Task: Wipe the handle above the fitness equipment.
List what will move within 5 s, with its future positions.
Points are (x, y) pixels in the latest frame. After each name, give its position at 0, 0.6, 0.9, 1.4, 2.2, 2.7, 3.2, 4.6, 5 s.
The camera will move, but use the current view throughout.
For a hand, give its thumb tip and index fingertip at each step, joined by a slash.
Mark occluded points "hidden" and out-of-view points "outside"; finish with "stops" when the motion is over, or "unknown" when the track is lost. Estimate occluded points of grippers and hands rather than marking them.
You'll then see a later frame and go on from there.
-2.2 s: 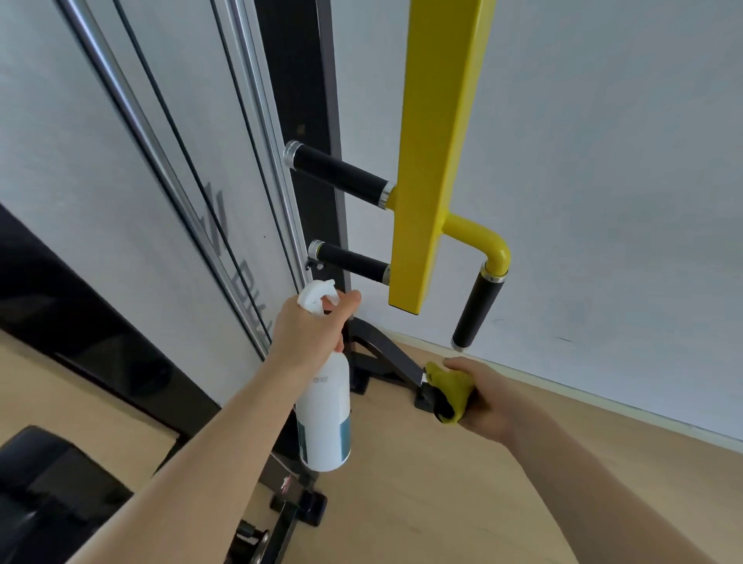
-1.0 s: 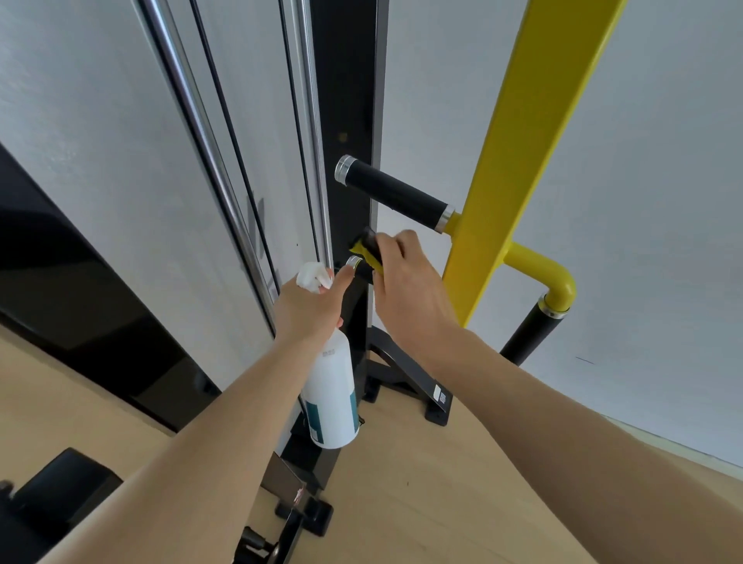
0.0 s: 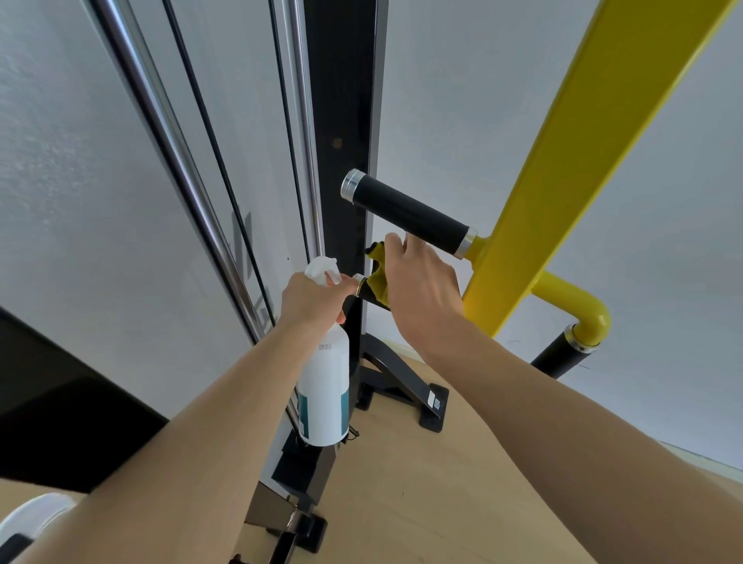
white spray bottle with teal label: (323, 363) (323, 364) (321, 366) (322, 367) (325, 371) (327, 373) (337, 376) stops
yellow and dark gray towel: (377, 274) (377, 289) (374, 292) (373, 294) (435, 312) (397, 324) (446, 319) (398, 324) (442, 310)
left hand: (355, 273)/(330, 275) (357, 272)/(332, 278) (355, 276)/(329, 279) (355, 274)/(325, 279) (351, 282)/(330, 286) (352, 286)/(334, 294) (365, 279)/(351, 293) (362, 277)/(340, 287) (363, 279)/(350, 291)
right hand: (384, 275)/(387, 238) (381, 282)/(384, 245) (374, 284)/(381, 263) (371, 308)/(381, 281) (366, 308)/(364, 279) (363, 322)/(372, 304) (379, 306)/(382, 284) (372, 309)/(376, 302) (375, 315)/(376, 279)

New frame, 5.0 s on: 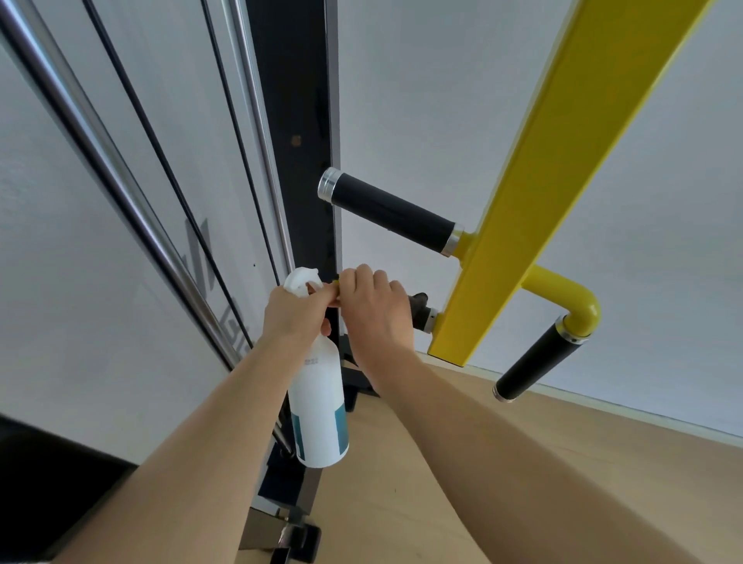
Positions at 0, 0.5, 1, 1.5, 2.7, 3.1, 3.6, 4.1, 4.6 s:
white spray bottle with teal label: (316, 378) (300, 382) (307, 393) (325, 392) (297, 291) (277, 290) (279, 290) (276, 289) (287, 284)
yellow and dark gray towel: (417, 305) (360, 321) (395, 330) (417, 326) (346, 219) (336, 207) (337, 201) (333, 198) (371, 213)
left hand: (334, 280)/(321, 294) (333, 276)/(297, 272) (367, 272)/(338, 259) (384, 252)/(349, 260) (293, 146)/(263, 167) (303, 154)/(279, 178) (312, 151)/(279, 174) (308, 153)/(274, 172) (326, 153)/(292, 170)
right hand: (350, 317)/(348, 279) (366, 349)/(356, 304) (394, 339)/(395, 324) (405, 333)/(411, 317) (299, 203)/(322, 205) (318, 252)/(346, 199) (351, 220)/(353, 206) (348, 225)/(350, 204) (406, 239)/(401, 213)

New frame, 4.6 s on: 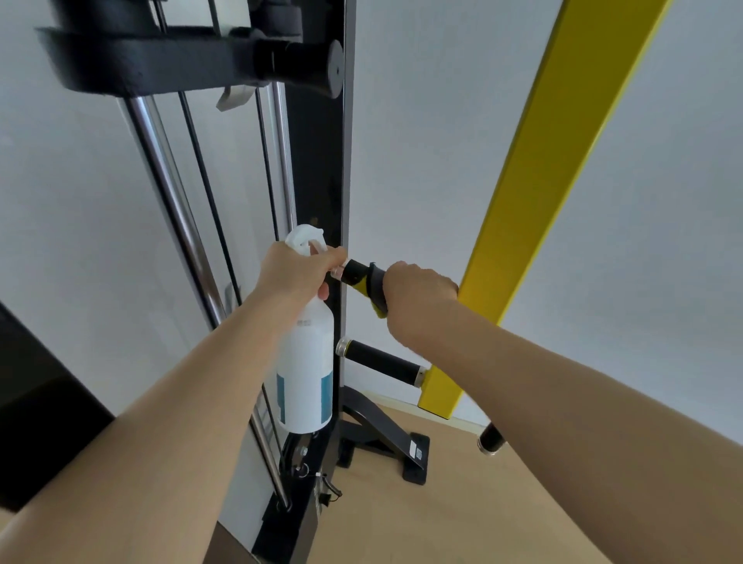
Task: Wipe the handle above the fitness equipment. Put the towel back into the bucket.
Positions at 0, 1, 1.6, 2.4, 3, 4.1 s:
white spray bottle with teal label: (305, 343) (314, 345) (308, 346) (300, 350) (309, 390) outside
yellow and dark gray towel: (374, 288) (328, 279) (335, 273) (363, 300) (376, 291) outside
left hand: (341, 245)/(315, 255) (330, 257)/(323, 265) (330, 247)/(318, 259) (330, 246)/(299, 254) (332, 268)/(315, 283) outside
right hand: (401, 310)/(397, 289) (327, 275)/(341, 258) (351, 289)/(349, 256) (388, 308)/(397, 286) (359, 279)/(367, 279) outside

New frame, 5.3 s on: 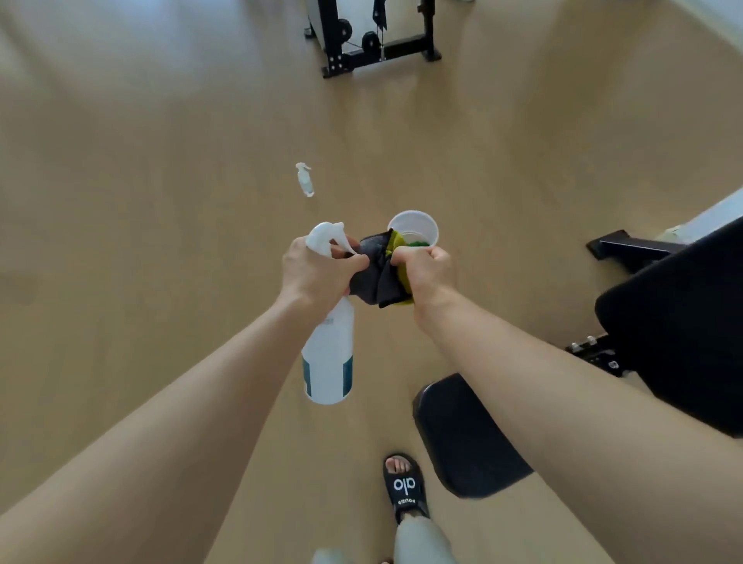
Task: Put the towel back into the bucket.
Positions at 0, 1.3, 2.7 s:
white spray bottle with teal label: (330, 326) (375, 183) (389, 202)
yellow and dark gray towel: (381, 269) (407, 190) (403, 215)
left hand: (363, 259)/(361, 247) (398, 174)/(401, 171) (397, 198)/(399, 189)
right hand: (393, 258)/(401, 251) (416, 184)/(423, 187) (430, 196)/(427, 202)

